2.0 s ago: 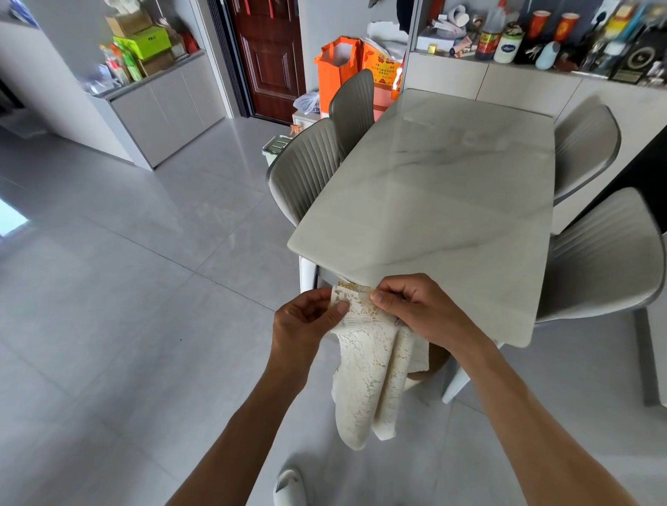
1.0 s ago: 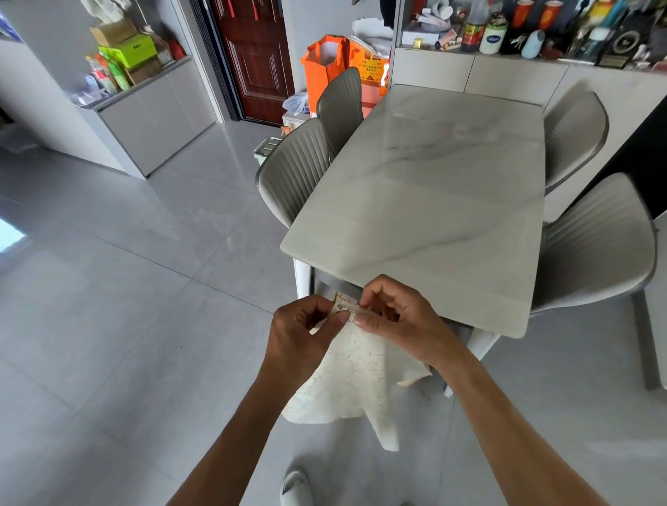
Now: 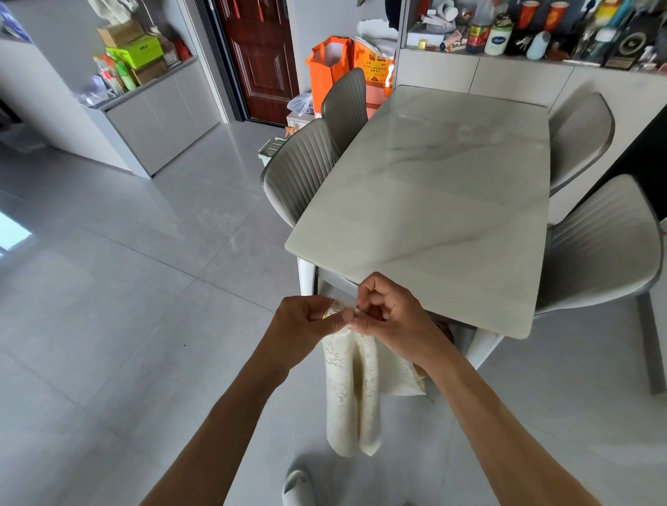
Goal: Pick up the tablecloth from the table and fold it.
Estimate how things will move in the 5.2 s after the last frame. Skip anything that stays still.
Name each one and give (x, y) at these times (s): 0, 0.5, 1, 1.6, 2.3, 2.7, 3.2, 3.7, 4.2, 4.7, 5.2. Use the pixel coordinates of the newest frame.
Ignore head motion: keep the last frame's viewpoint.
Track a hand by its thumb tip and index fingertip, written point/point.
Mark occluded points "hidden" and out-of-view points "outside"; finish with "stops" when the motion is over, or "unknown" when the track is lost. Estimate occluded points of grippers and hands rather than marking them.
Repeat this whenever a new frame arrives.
cream lace tablecloth: (357, 373) (361, 356) (322, 327) (343, 326) (362, 317) (364, 311) (321, 353) (304, 321) (351, 286) (365, 300) (370, 310)
left hand: (351, 312)/(344, 316) (324, 265)/(328, 268) (268, 205)/(267, 211) (198, 313)/(230, 319) (354, 361)/(337, 355) (314, 344)/(313, 359) (302, 305)/(298, 307) (268, 284)/(271, 285) (243, 281)/(248, 274) (280, 293)/(268, 291) (279, 302)/(270, 295)
right hand: (347, 322)/(363, 309) (380, 336)/(378, 322) (376, 326)/(388, 336) (400, 243)/(408, 264) (407, 224)/(398, 235) (428, 222)/(416, 237) (447, 299)/(449, 293) (418, 319)/(403, 300) (419, 222)/(426, 228) (419, 211)/(433, 221) (435, 259)/(436, 257)

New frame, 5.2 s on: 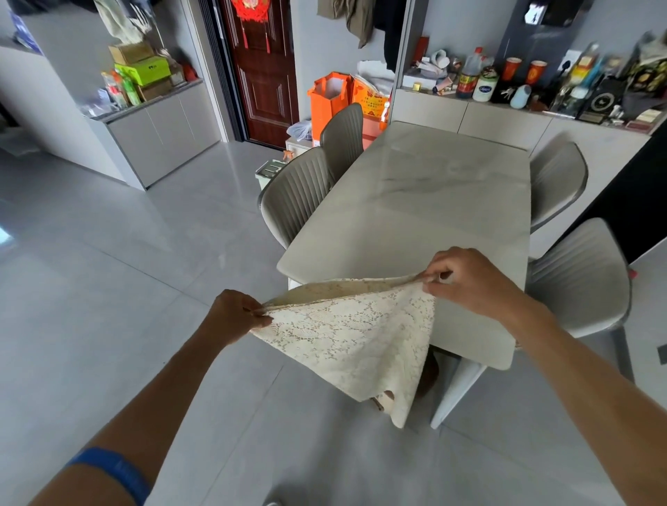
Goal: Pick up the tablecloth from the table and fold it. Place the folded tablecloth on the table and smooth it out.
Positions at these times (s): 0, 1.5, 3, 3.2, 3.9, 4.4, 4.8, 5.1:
cream lace tablecloth: (360, 334) (369, 254) (438, 131) (400, 200) (386, 242) (387, 252) (390, 237) (395, 232)
left hand: (271, 322)/(262, 315) (281, 166)/(282, 161) (370, 133)/(376, 123) (339, 227)/(344, 220) (324, 253)/(321, 258) (341, 231)/(341, 229) (369, 197)/(368, 195) (380, 186)/(384, 187)
right hand: (423, 288)/(424, 286) (501, 174)/(500, 173) (516, 146)/(517, 138) (459, 249)/(460, 246) (430, 279)/(430, 279) (422, 256)/(426, 255) (396, 224)/(408, 218) (393, 224)/(407, 217)

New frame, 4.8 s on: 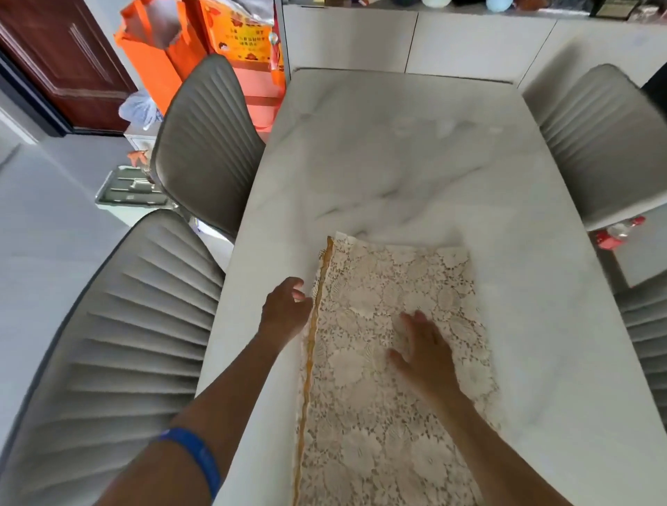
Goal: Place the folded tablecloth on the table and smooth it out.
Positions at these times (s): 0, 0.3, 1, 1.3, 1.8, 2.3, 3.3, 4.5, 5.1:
cream lace tablecloth: (386, 381) (389, 362) (391, 388) (389, 388) (387, 385) (389, 381) (387, 372) (390, 365) (394, 354)
left hand: (312, 299)/(306, 284) (324, 255)/(332, 253) (345, 318)/(353, 282) (338, 316)/(335, 291) (337, 317)/(339, 312) (329, 306)/(327, 304) (317, 286)/(307, 269) (312, 263)/(322, 259) (313, 270)/(315, 252)
right hand: (388, 346)/(403, 313) (380, 343)/(398, 309) (390, 320)/(396, 305) (366, 300)/(372, 300) (378, 273)/(392, 285) (357, 278)/(373, 258) (398, 283)/(403, 272) (382, 305)/(384, 289) (344, 273)/(339, 254)

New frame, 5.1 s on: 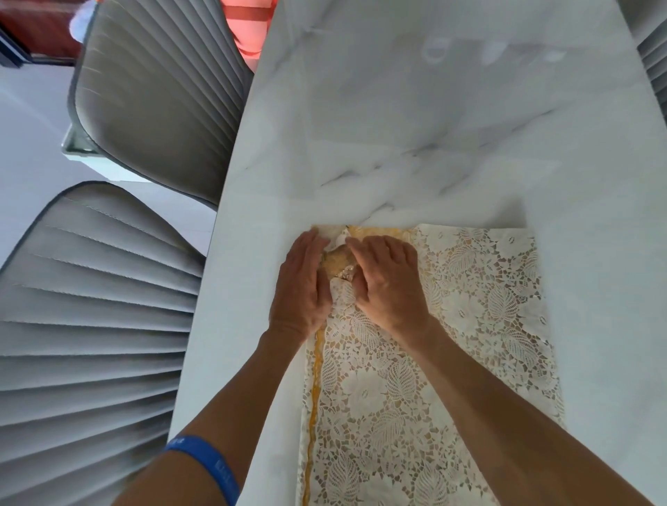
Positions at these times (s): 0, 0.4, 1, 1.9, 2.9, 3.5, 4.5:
cream lace tablecloth: (427, 376) (430, 367) (430, 363) (433, 370) (420, 390) (428, 465) outside
left hand: (321, 266)/(324, 239) (321, 233)/(319, 236) (320, 217)/(320, 216) (329, 240)/(324, 237) (335, 258)/(327, 265) (344, 453)/(312, 438) (321, 500)/(300, 487)
right hand: (363, 268)/(356, 241) (362, 270)/(365, 244) (359, 268)/(367, 240) (378, 257)/(384, 238) (410, 304)/(407, 268) (451, 423)/(451, 378) outside/(511, 495)

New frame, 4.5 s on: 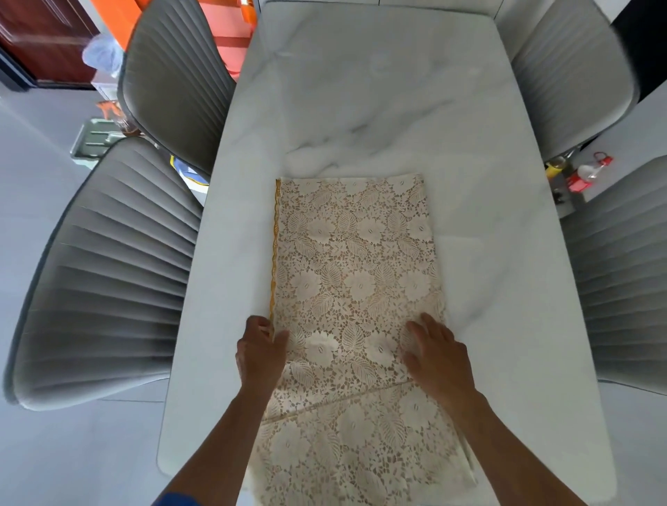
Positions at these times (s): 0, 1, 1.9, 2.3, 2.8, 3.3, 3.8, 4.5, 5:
cream lace tablecloth: (356, 339) (363, 364) (372, 265) (384, 285) (381, 280) (377, 252) (379, 252) (371, 275) (371, 275)
left hand: (286, 333)/(272, 327) (286, 381)/(274, 384) (296, 295)/(287, 289) (287, 389)/(280, 376) (310, 313)/(308, 298) (316, 191)/(309, 180) (309, 172)/(307, 179) (338, 246)/(336, 223) (320, 349)/(311, 317)
right hand: (407, 352)/(410, 330) (436, 385)/(442, 374) (445, 300)/(454, 292) (450, 343)/(455, 313) (403, 325)/(397, 302) (347, 256)/(360, 228) (346, 258)/(359, 233) (370, 268)/(384, 244) (402, 373)/(417, 344)

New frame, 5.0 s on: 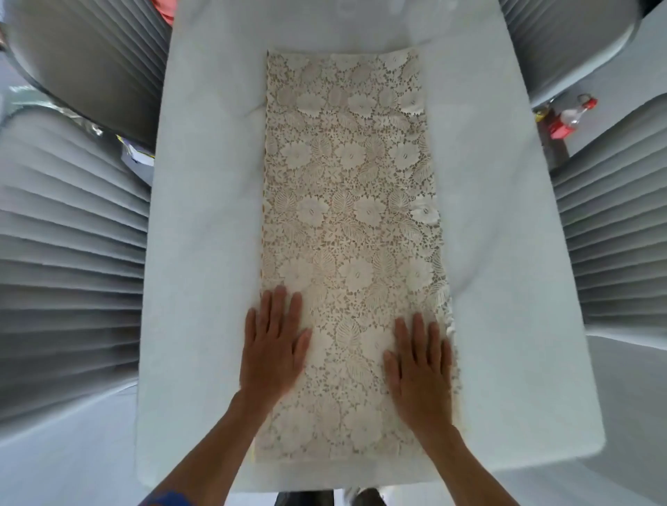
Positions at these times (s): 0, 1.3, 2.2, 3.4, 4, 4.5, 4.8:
cream lace tablecloth: (352, 250) (363, 264) (363, 235) stops
left hand: (302, 341)/(289, 306) (265, 463)/(284, 431) (279, 281)/(273, 295) (330, 289)/(314, 252) (304, 293)/(303, 266) (301, 270)/(293, 258) (292, 253)/(288, 239)
right hand: (392, 356)/(405, 324) (521, 415)/(503, 407) (450, 275)/(453, 276) (430, 275)/(453, 249) (433, 276)/(445, 241) (433, 253)/(438, 252) (439, 243)/(446, 234)

